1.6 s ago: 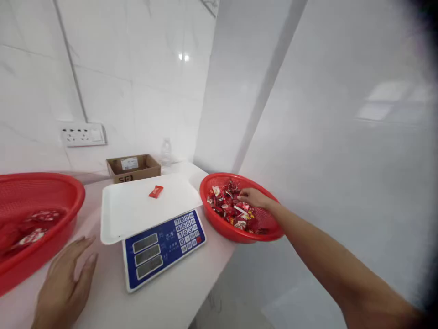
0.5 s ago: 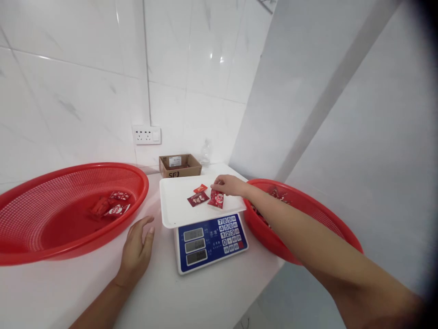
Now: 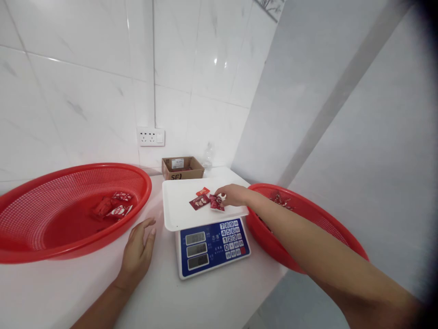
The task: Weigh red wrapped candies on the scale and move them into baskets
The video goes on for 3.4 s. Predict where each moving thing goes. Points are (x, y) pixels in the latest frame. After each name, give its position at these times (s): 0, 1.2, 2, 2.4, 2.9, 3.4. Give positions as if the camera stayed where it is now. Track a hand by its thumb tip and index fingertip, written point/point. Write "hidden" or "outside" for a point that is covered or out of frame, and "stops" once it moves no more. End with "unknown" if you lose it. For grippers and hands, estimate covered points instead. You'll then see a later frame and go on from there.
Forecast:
right hand: (222, 207)/(214, 196) (204, 182)/(201, 177) (207, 197)/(203, 189) (208, 195)/(204, 190) (209, 195)/(203, 188) (206, 191)/(205, 193)

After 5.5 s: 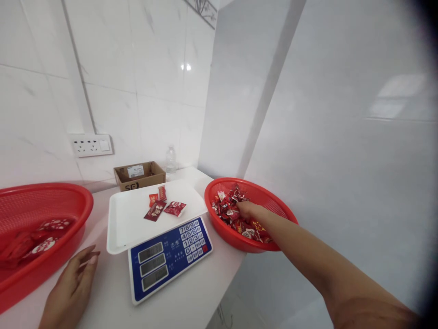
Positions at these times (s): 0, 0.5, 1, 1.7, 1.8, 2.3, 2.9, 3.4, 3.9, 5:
red candy packet with white print: hidden hidden hidden (231, 192) (218, 187) (169, 197) (173, 199) stops
right hand: (233, 213)/(234, 212) (242, 207)/(237, 208) (241, 223)/(234, 217) (235, 194)/(228, 186) (222, 187)/(217, 178) (167, 199)/(160, 195) (218, 223)/(212, 208) (235, 239)/(230, 228) (240, 243)/(235, 231) (226, 224)/(217, 223)

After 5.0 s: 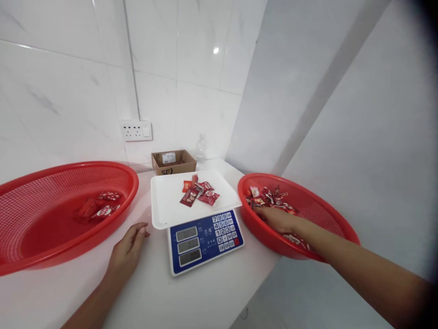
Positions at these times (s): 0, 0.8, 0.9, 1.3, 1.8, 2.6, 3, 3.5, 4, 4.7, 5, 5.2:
dark red packet with white lettering: hidden hidden hidden (223, 178) (196, 175) (198, 184) (203, 183) (201, 187) (196, 180) (202, 178) (200, 185) (200, 185)
right hand: (261, 221)/(250, 218) (279, 198)/(266, 195) (273, 195)/(262, 192) (233, 175)/(225, 170) (196, 176)/(191, 175) (195, 191)/(190, 180) (202, 189)/(197, 183) (204, 203)/(195, 183) (193, 186)/(193, 178) (208, 170)/(204, 172) (205, 178)/(202, 175) (206, 178)/(202, 173)

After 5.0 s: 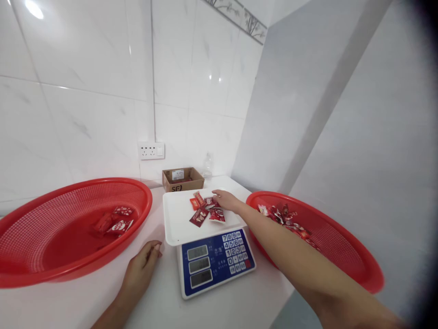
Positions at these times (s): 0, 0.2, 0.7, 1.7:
left hand: (160, 246)/(162, 247) (160, 245)/(161, 247) (160, 246)/(162, 247) (151, 242)/(148, 227)
right hand: (215, 196)/(211, 192) (216, 195)/(212, 190) (243, 246)/(238, 239) (224, 328)/(217, 328)

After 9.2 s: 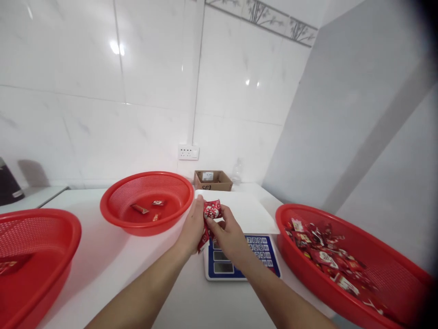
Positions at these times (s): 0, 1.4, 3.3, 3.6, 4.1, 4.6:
red and white candy packet: (204, 238) (155, 207) hidden hidden hidden hidden
red candy packet with white print: (212, 211) (161, 203) hidden hidden hidden hidden
dark red packet with white lettering: (212, 205) (160, 195) hidden hidden hidden hidden
left hand: (203, 196)/(211, 205) (155, 198)/(152, 193) (222, 216)/(219, 209) (213, 213)/(212, 207) stops
right hand: (208, 217)/(209, 208) (166, 203)/(164, 203) (330, 272)/(309, 249) (328, 245)/(314, 235) (312, 259)/(299, 234) unknown

